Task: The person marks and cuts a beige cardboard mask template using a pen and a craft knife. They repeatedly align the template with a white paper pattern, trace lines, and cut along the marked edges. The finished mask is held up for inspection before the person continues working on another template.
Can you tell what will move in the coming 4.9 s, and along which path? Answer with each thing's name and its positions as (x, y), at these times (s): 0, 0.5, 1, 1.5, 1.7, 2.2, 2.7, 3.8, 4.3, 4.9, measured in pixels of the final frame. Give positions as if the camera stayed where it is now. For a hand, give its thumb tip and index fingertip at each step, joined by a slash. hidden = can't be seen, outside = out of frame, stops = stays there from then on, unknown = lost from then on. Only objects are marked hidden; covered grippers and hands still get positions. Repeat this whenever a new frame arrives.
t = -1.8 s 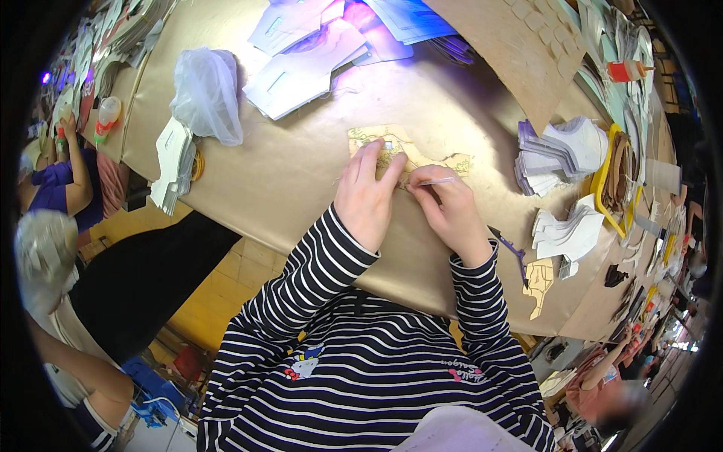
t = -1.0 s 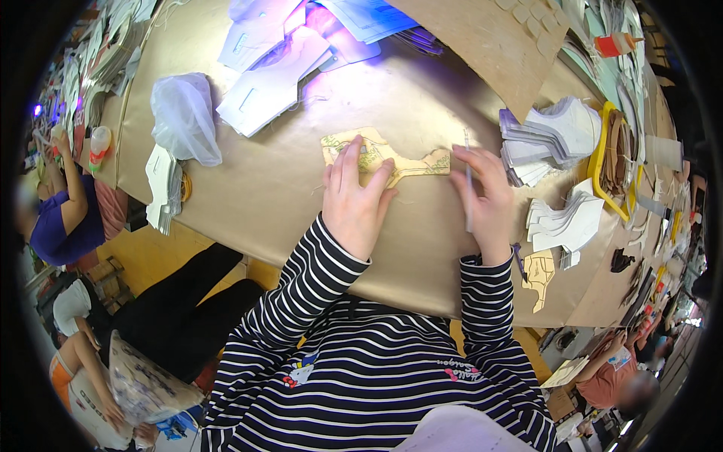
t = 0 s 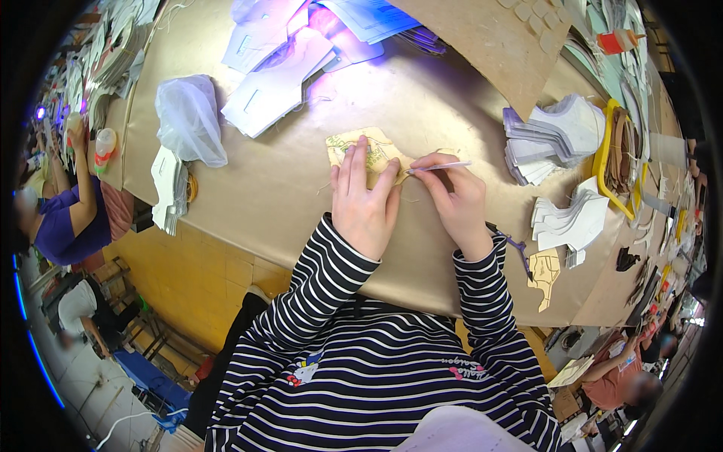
beige cardboard template: (386, 156) (386, 156) (386, 156) (386, 156) (386, 156) (386, 156) (386, 156) (393, 166) (456, 123) (445, 127)
thin white marking pen: (441, 166) (458, 172) (466, 165) (461, 180) (473, 175) (476, 170) (480, 167) (446, 204) (480, 194) (478, 193)
white cut pattern piece: hidden hidden hidden hidden hidden hidden hidden hidden (312, 84) (240, 32)
white cut pattern piece: (271, 89) (271, 89) (271, 89) (271, 89) (271, 89) (271, 89) (271, 89) (271, 89) (281, 87) (291, 84)
left hand: (392, 190)/(393, 162) (399, 180)/(393, 163) (394, 183)/(409, 158) (398, 178)/(408, 158) (398, 178)/(408, 158) (396, 180)/(409, 157) (398, 176)/(408, 156) (339, 151)/(318, 115) (274, 91)/(255, 68) (289, 119)/(246, 93)
right hand: (423, 173)/(421, 166) (437, 172)/(437, 166) (443, 169)/(443, 164) (443, 175)/(443, 169) (451, 175)/(451, 168) (456, 170)/(456, 166) (460, 167)/(461, 162) (444, 183)/(444, 184) (474, 175)/(482, 175) (469, 177)/(475, 175)

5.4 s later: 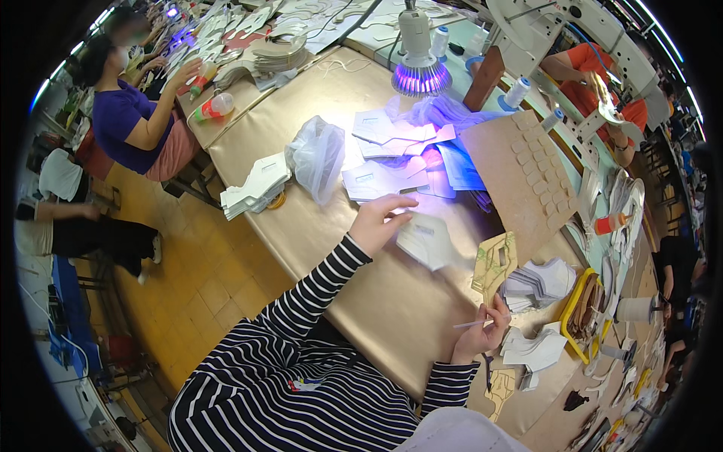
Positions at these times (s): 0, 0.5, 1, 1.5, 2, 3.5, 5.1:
beige cardboard template: (494, 267) (489, 261) (486, 260) (483, 260) (481, 259) (430, 268) (429, 271)
thin white marking pen: (473, 323) (473, 320) (473, 319) (473, 317) (471, 319) (459, 310) (469, 308)
white cut pattern piece: (384, 128) (388, 130) (399, 142) (400, 138) (411, 124) (401, 140) (401, 140)
white cut pattern piece: (427, 241) (429, 258) (429, 258) (429, 258) (429, 258) hidden hidden
left hand: (409, 215)/(413, 199) (363, 109)/(355, 104) (364, 121)/(363, 113) (371, 125)/(366, 115) (381, 109)/(383, 105) (397, 286)/(413, 266) (395, 282)/(410, 264)
right hand: (482, 306)/(487, 309) (480, 302)/(485, 304) (478, 302)/(483, 303) (477, 302)/(482, 303) (475, 301)/(481, 303) (455, 303)/(457, 298) (459, 305)/(467, 299)

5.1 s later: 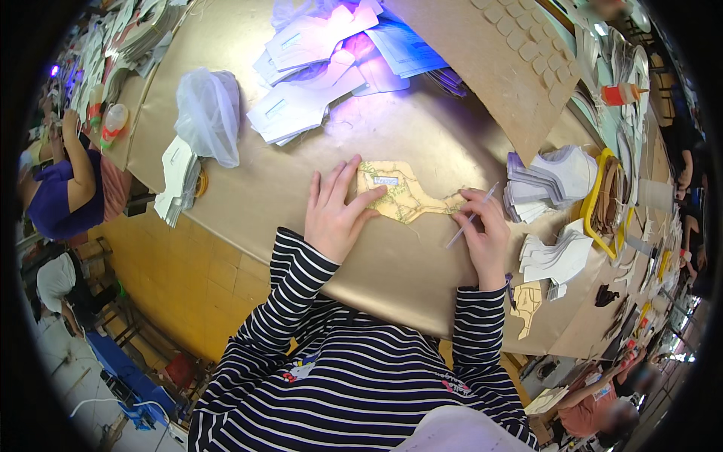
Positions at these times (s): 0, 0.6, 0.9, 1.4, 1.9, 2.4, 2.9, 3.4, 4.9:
thin white marking pen: (470, 218) (476, 210) (476, 211) (475, 210) (473, 201) (480, 215) (445, 167) (402, 168) (426, 168)
left hand: (370, 211)/(380, 185) (399, 220)/(395, 192) (401, 217)/(396, 190) (411, 219)/(400, 194) (404, 206)/(397, 184) (400, 213)/(395, 183) (398, 209)/(395, 184) (398, 211)/(389, 183) (396, 210)/(396, 185)
right hand: (457, 216)/(465, 208) (460, 210)/(469, 206) (461, 211)/(469, 206) (462, 210)/(469, 207) (459, 208)/(466, 201) (479, 202)/(479, 183) (411, 164)/(406, 156) (382, 170)/(379, 163) (407, 170)/(404, 164)

